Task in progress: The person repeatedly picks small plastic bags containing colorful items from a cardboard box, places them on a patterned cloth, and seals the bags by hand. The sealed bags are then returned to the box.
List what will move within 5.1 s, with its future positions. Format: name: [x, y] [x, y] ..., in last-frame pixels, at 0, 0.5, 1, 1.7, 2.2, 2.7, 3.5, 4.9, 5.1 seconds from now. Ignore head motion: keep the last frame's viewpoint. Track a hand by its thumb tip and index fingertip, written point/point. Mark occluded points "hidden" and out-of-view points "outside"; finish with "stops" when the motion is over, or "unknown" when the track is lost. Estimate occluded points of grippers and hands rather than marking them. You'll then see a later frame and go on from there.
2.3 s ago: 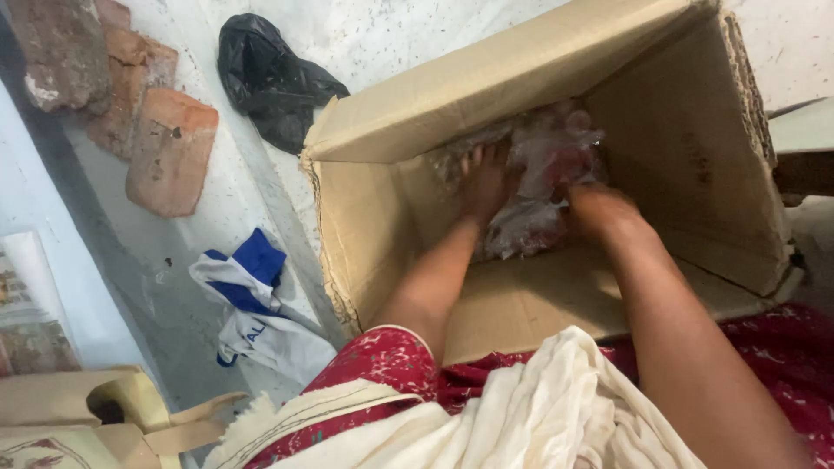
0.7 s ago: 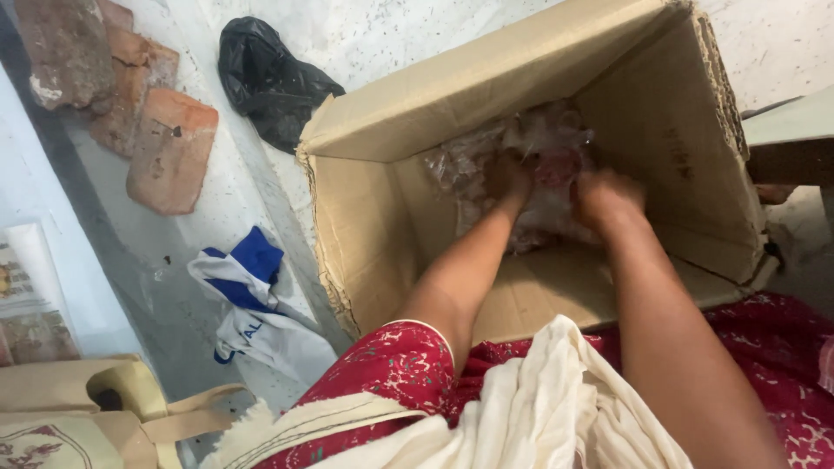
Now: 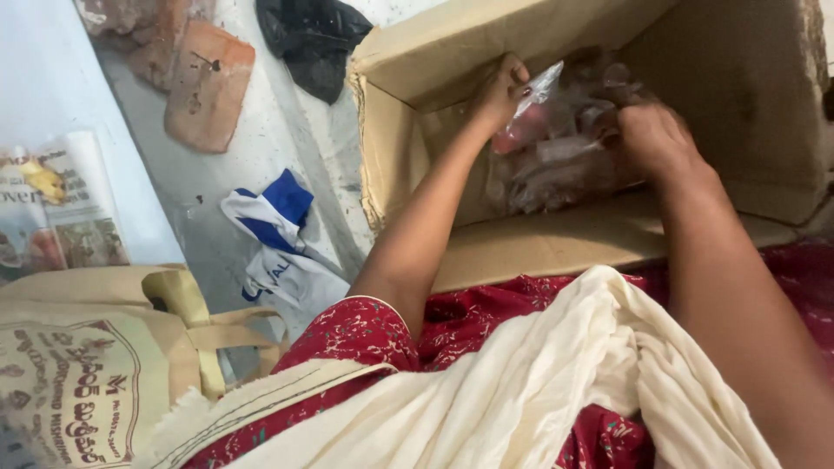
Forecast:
clear plastic bag of red items: [537, 124] [530, 132] [562, 169] [545, 154] [545, 158] [578, 160] [573, 155] hidden hidden
left hand: [525, 88]/[523, 75] [521, 100]/[535, 73] [539, 169]/[538, 162] [517, 137]/[522, 135] [507, 143]/[497, 137] [584, 129]/[590, 136] [561, 137]/[549, 107] outside outside
right hand: [622, 133]/[613, 124] [578, 143]/[555, 121] [592, 166]/[587, 157] [611, 166]/[611, 154] [622, 150]/[630, 140] [605, 149]/[605, 145] [624, 149]/[615, 154] outside outside

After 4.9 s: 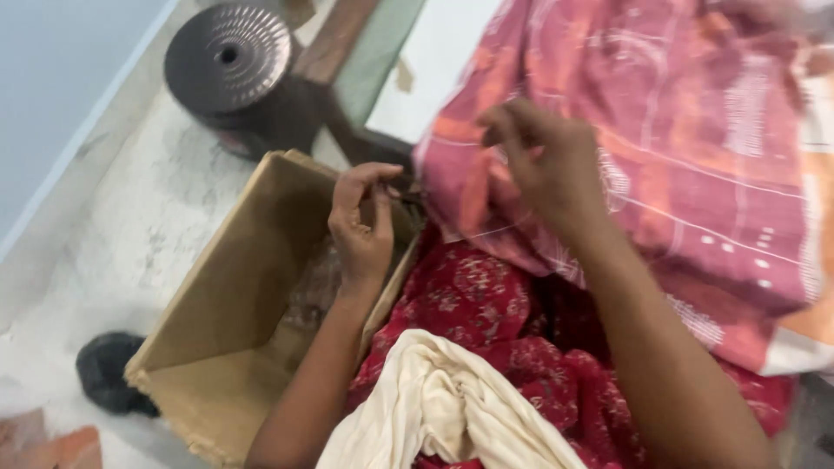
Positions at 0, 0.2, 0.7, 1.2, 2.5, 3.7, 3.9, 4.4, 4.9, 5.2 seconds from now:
clear zip bag of cream items: hidden hidden hidden outside [676, 116] [683, 131] stops
left hand: [384, 185]/[394, 172] [516, 151]/[532, 129] unknown
right hand: [494, 127]/[487, 127] [622, 88]/[623, 90] [625, 103]/[632, 100] [631, 71]/[652, 53] [743, 93]/[765, 82] [725, 94]/[743, 84] [722, 101]/[745, 88] [734, 109]/[756, 98] [732, 120]/[762, 117] [742, 118]/[774, 106]

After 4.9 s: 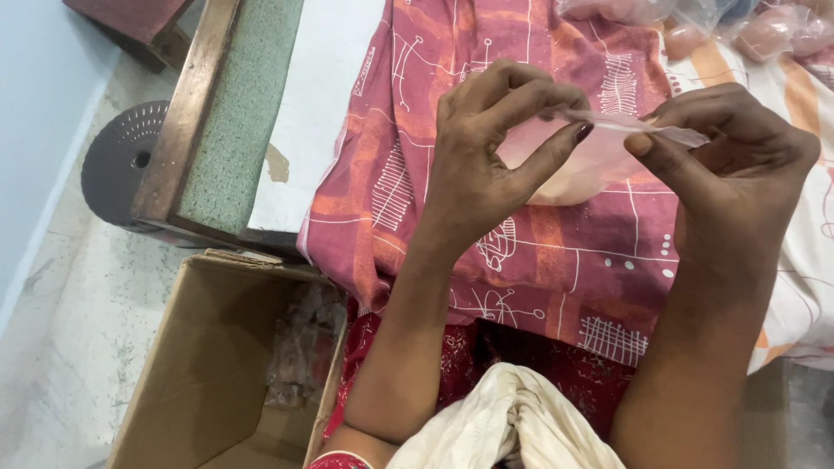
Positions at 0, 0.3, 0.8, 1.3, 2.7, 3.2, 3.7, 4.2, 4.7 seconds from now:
clear zip bag of cream items: [588, 159] [588, 159] [588, 159] [592, 157] [579, 158] [579, 150] [582, 134] [587, 129] [585, 151]
left hand: [582, 137]/[575, 113] [579, 140]/[577, 108] [577, 135]/[570, 109] [575, 128]/[570, 102] [556, 116]/[543, 111] [536, 105]/[532, 101] [525, 85]/[519, 55] [526, 101]/[547, 89] [546, 117]/[541, 101]
right hand: [633, 139]/[659, 131] [640, 136]/[666, 120] [654, 155]/[682, 148] [647, 135]/[675, 114] [616, 133]/[641, 117] [651, 127]/[679, 109] [680, 98]/[721, 63] [645, 144]/[655, 103] [651, 139]/[661, 117]

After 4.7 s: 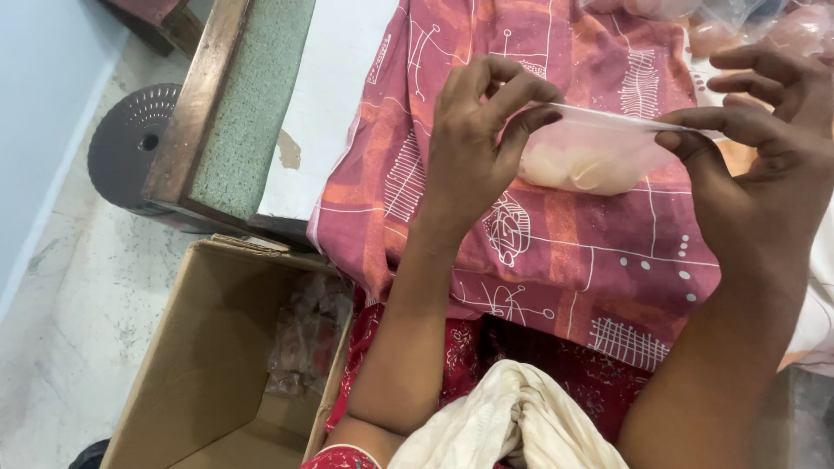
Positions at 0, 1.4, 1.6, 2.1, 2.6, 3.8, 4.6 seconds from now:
clear zip bag of cream items: [597, 151] [595, 156] [595, 155] [591, 160] [404, 298] [292, 347] [325, 361]
left hand: [557, 116]/[554, 99] [581, 150]/[558, 127] [576, 132]/[558, 112] [543, 110]/[528, 59] [424, 303]/[392, 249] [305, 335]/[307, 333] [322, 360]/[320, 360]
right hand: [664, 139]/[675, 118] [635, 145]/[635, 133] [639, 121]/[636, 124] [665, 107]/[648, 119] [440, 217]/[443, 224] [337, 287]/[330, 273] [338, 300]/[340, 289]

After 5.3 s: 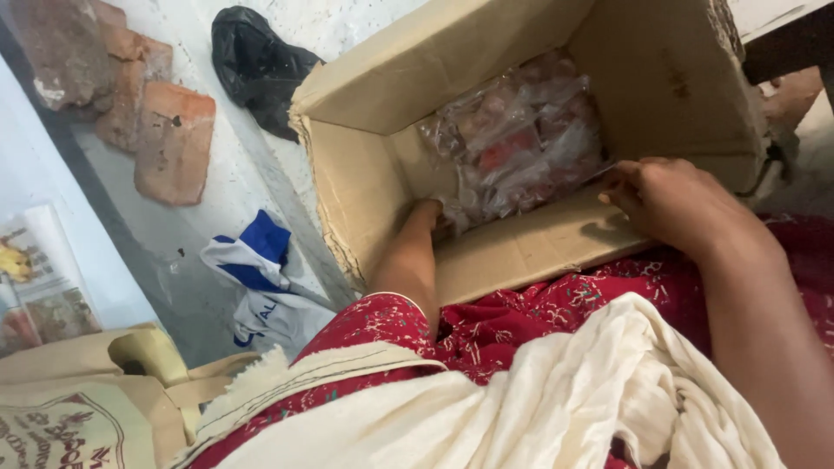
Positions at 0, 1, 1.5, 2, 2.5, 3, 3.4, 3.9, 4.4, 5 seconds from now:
clear zip bag of cream items: [451, 215] [473, 162] stops
left hand: [401, 222]/[375, 224] [448, 159]/[396, 136] outside outside outside unknown
right hand: [611, 195]/[614, 179] [706, 223]/[716, 197] outside outside unknown

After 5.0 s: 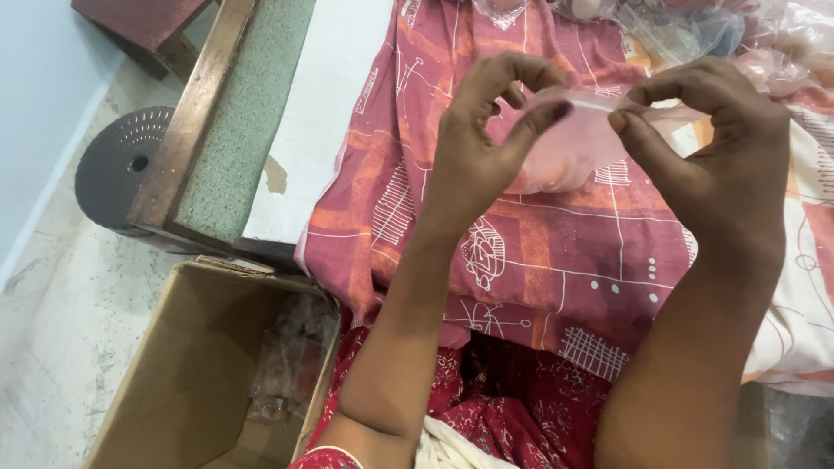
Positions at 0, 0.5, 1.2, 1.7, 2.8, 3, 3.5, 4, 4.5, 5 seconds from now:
clear zip bag of pink items: [575, 142] [575, 143] [590, 152] [597, 158] [606, 169] [608, 171] [601, 171] [602, 161] [596, 161] [586, 153]
left hand: [565, 109]/[553, 95] [568, 108]/[559, 96] [587, 119]/[590, 106] [591, 121]/[590, 111] [611, 136]/[613, 117] [611, 131]/[617, 115] [601, 131]/[580, 127] [598, 123]/[582, 113] [568, 118]/[561, 54] [573, 110]/[575, 66]
right hand: [629, 124]/[641, 110] [607, 129]/[632, 101] [623, 132]/[640, 112] [626, 131]/[655, 100] [644, 141]/[669, 109] [643, 143]/[671, 131] [663, 133]/[707, 122] [641, 136]/[661, 124] [659, 110]/[692, 106] [643, 129]/[672, 88]

